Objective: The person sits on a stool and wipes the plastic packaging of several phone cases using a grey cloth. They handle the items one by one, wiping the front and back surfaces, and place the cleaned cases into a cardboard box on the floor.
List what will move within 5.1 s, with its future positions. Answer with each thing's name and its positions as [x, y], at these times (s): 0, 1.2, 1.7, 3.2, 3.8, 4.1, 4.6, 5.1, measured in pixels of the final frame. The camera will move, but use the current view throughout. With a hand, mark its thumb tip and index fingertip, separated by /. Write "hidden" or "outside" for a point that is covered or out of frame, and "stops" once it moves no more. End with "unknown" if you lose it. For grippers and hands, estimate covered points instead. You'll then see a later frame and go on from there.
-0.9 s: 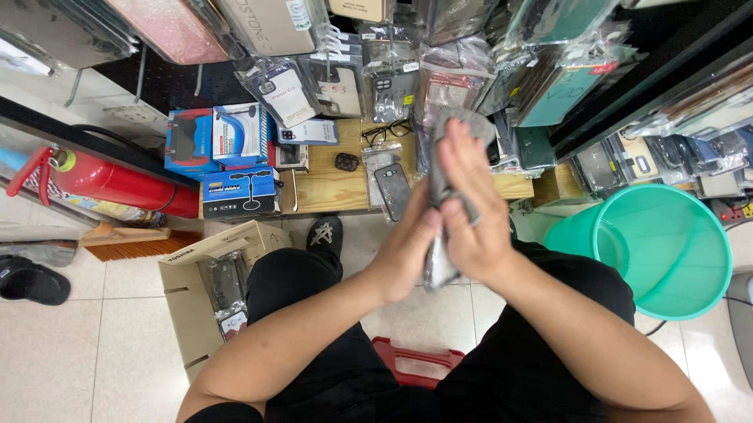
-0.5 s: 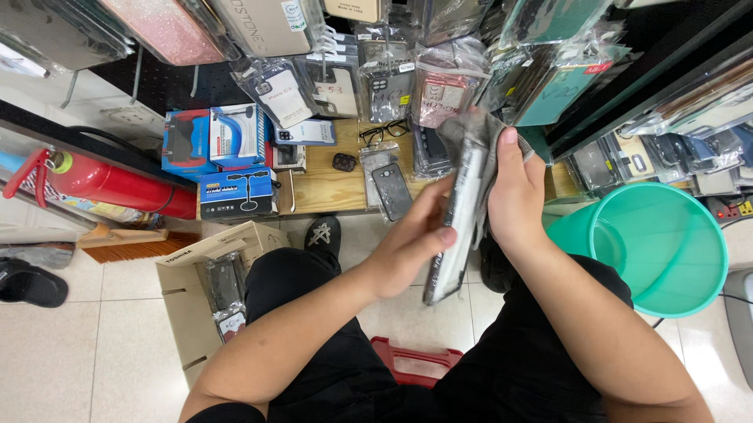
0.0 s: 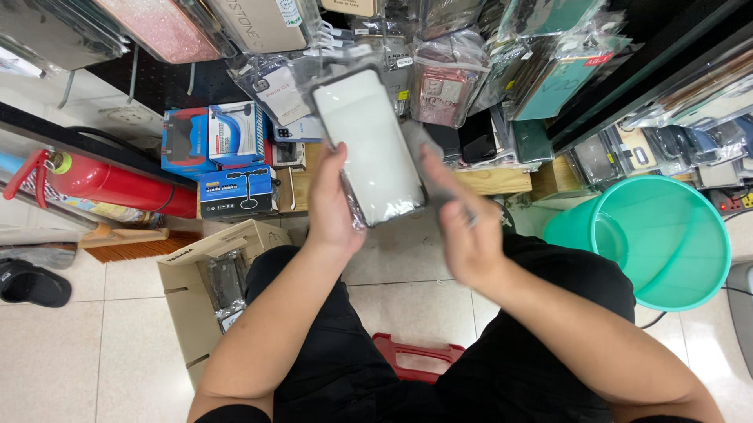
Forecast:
grey cloth: [438, 170] [457, 172] [422, 189] [431, 159] [412, 216] [407, 245] [502, 270] [484, 257]
black-rimmed clear phone case in plastic bag: [367, 146] [395, 169] [408, 184] [408, 159] [330, 131] [312, 142] [155, 244] [212, 300]
left hand: [344, 140]/[347, 116] [381, 175]/[417, 153] [399, 185]/[407, 134] [399, 171]/[432, 176] [313, 124]/[318, 109] [285, 141]/[300, 127] [139, 267]/[140, 242] [220, 320]/[219, 307]
right hand: [449, 201]/[420, 158] [488, 187]/[455, 137] [407, 258]/[392, 208] [404, 228]/[391, 168] [401, 240]/[379, 209] [404, 229]/[388, 208] [518, 245]/[498, 255] [496, 239]/[479, 235]

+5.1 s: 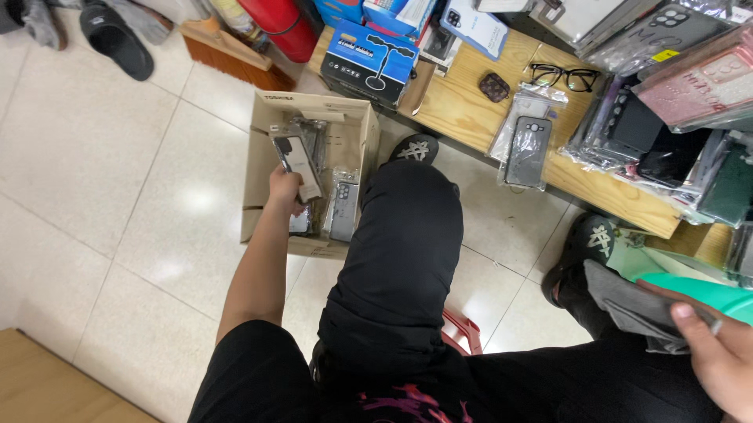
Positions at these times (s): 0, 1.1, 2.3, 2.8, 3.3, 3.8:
grey cloth: [641, 309] [625, 281] [708, 213] [718, 138] [743, 152] outside
black-rimmed clear phone case in plastic bag: [298, 165] [294, 150] [318, 145] stops
dark grey phone case in plastic bag: [527, 149] [527, 149] hidden [541, 156] [503, 145] [548, 150]
left hand: [294, 186]/[298, 173] [309, 159]/[300, 137] [750, 178]/[715, 148] [609, 135]/[580, 139] [510, 170]/[488, 167] [577, 203]/[557, 175]
right hand: [681, 303]/[650, 282] [651, 278]/[628, 263] outside [736, 143]/[716, 151] outside outside

